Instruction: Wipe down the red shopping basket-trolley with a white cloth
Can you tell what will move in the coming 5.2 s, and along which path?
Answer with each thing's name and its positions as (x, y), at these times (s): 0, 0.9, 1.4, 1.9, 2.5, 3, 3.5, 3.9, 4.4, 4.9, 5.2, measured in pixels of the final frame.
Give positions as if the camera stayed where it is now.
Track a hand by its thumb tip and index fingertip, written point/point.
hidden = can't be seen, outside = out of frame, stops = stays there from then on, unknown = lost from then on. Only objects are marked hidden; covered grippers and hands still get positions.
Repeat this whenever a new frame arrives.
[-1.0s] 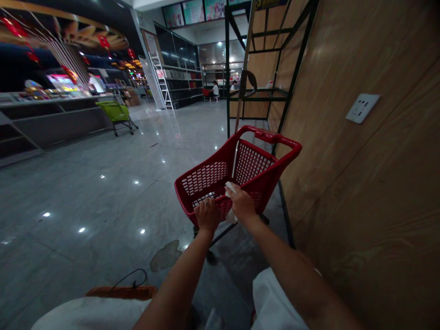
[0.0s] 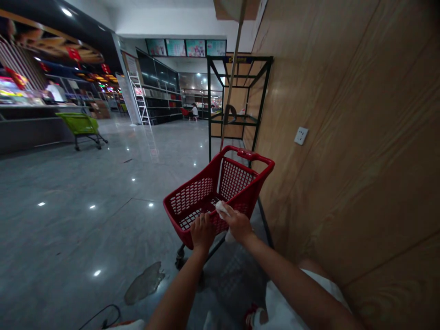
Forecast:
red shopping trolley: (217, 197) (205, 220) (201, 218) (201, 220) (201, 219) (198, 217) (197, 215) (204, 212) (209, 211) (210, 207) (208, 207)
white cloth: (223, 214) (237, 218) (277, 199) (230, 237) (265, 203) (252, 204) (271, 204) (256, 235) (252, 209) (257, 206) (243, 218)
left hand: (209, 222)/(207, 216) (213, 232)/(211, 215) (222, 232)/(218, 214) (221, 232)/(219, 217) (221, 231)/(217, 216) (216, 232)/(214, 217) (206, 234)/(207, 218) (196, 214)/(204, 200) (234, 208)/(231, 193) (240, 212)/(228, 195) (237, 212)/(225, 196)
right hand: (228, 218)/(218, 209) (236, 213)/(229, 202) (276, 197)/(266, 188) (231, 229)/(221, 220) (266, 206)/(256, 190) (257, 208)/(245, 200) (271, 199)/(266, 196) (252, 221)/(239, 209) (250, 200)/(241, 191) (257, 196)/(244, 185) (243, 202)/(230, 191)

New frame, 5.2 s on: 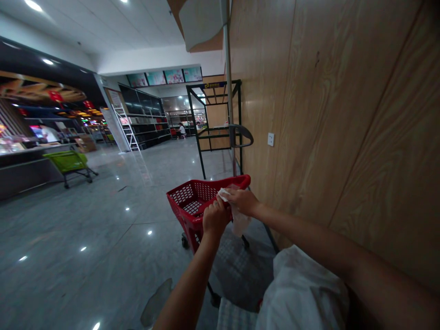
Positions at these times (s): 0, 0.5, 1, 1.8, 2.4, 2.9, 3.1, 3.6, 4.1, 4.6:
white cloth: (234, 210) (233, 213) (245, 199) (227, 208) (228, 222) (227, 223) (225, 224) (231, 222) (226, 228) (234, 229)
left hand: (229, 206)/(218, 196) (229, 207)/(218, 197) (224, 207)/(214, 197) (193, 197)/(187, 190) (212, 207)/(204, 205) (196, 219)/(193, 213) (193, 218)/(190, 213) (186, 217)/(180, 212) (206, 210)/(204, 216) (196, 215)/(196, 220)
right hand: (232, 198)/(221, 191) (232, 200)/(220, 192) (242, 189)/(236, 186) (229, 200)/(217, 195) (233, 214)/(219, 203) (225, 210)/(216, 205) (219, 210)/(213, 210) (225, 210)/(223, 211) (221, 212)/(218, 214) (228, 217)/(224, 214)

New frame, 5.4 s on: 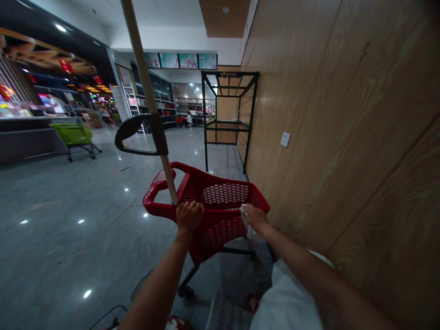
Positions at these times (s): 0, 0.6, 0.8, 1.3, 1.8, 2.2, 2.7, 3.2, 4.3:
white cloth: (247, 220) (241, 227) (227, 219) (219, 223) (230, 224) (205, 225) (233, 221) (232, 224) (219, 223)
right hand: (242, 211)/(239, 208) (232, 213)/(231, 210) (222, 211)/(221, 201) (217, 220)/(212, 207) (229, 214)/(227, 209) (207, 210)/(203, 206) (230, 212)/(226, 207) (233, 215)/(230, 208) (218, 212)/(215, 207)

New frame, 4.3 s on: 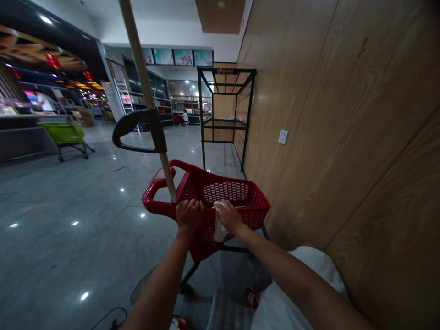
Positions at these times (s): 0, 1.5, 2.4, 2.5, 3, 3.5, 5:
red shopping trolley: (208, 202) (200, 204) (188, 192) (187, 191) (193, 186) stops
white cloth: (219, 222) (235, 218) (215, 210) (214, 209) (223, 195) (235, 193) (232, 191)
left hand: (201, 203)/(200, 210) (189, 202)/(187, 211) (201, 201)/(198, 203) (202, 199)/(199, 202) (206, 191)/(204, 197) (208, 189)/(207, 195) (210, 190)/(209, 196)
right hand: (218, 211)/(214, 206) (236, 209)/(234, 205) (214, 203)/(212, 199) (215, 202)/(212, 198) (223, 193)/(219, 189) (236, 188)/(232, 185) (233, 190)/(228, 185)

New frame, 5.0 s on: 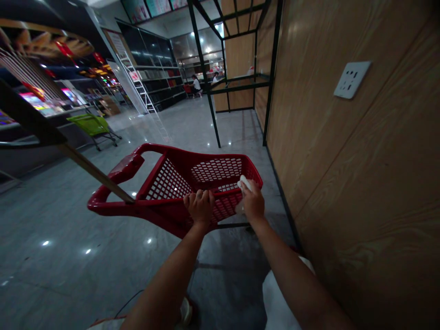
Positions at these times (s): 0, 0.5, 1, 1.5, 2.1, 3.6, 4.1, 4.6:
white cloth: (243, 191) (244, 191) (219, 204) (218, 194) (247, 191) (248, 191) (229, 196) (216, 200)
right hand: (243, 189)/(236, 181) (247, 190)/(239, 181) (222, 200)/(213, 191) (222, 199)/(215, 189) (250, 192)/(242, 180) (252, 190)/(245, 179) (233, 197)/(224, 189) (218, 203)/(211, 195)

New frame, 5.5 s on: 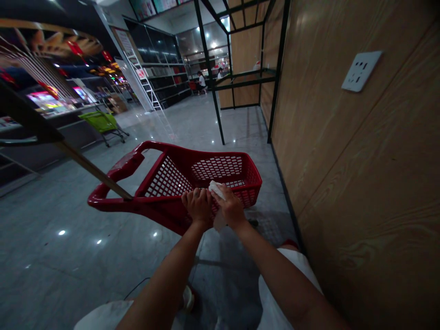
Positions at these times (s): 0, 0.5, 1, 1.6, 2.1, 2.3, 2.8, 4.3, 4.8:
red shopping trolley: (188, 185) (187, 186) (187, 186) (184, 189) (181, 200) (180, 204) (178, 208) (177, 209) (173, 210)
white cloth: (217, 202) (238, 187) (232, 192) (252, 203) (229, 249) (213, 268) (220, 239) (222, 268) (238, 225)
left hand: (207, 191)/(208, 197) (209, 192)/(209, 198) (208, 192)/(208, 198) (205, 198)/(205, 199) (183, 212)/(183, 204) (202, 229)/(207, 217) (199, 239)/(204, 237) (203, 247)/(209, 237) (205, 255)/(211, 244)
right hand: (219, 200)/(210, 191) (240, 194)/(231, 184) (236, 194)/(227, 186) (259, 199)/(249, 191) (235, 239)/(224, 226) (217, 254)/(206, 240) (226, 243)/(212, 234) (224, 253)/(208, 245) (241, 234)/(229, 223)

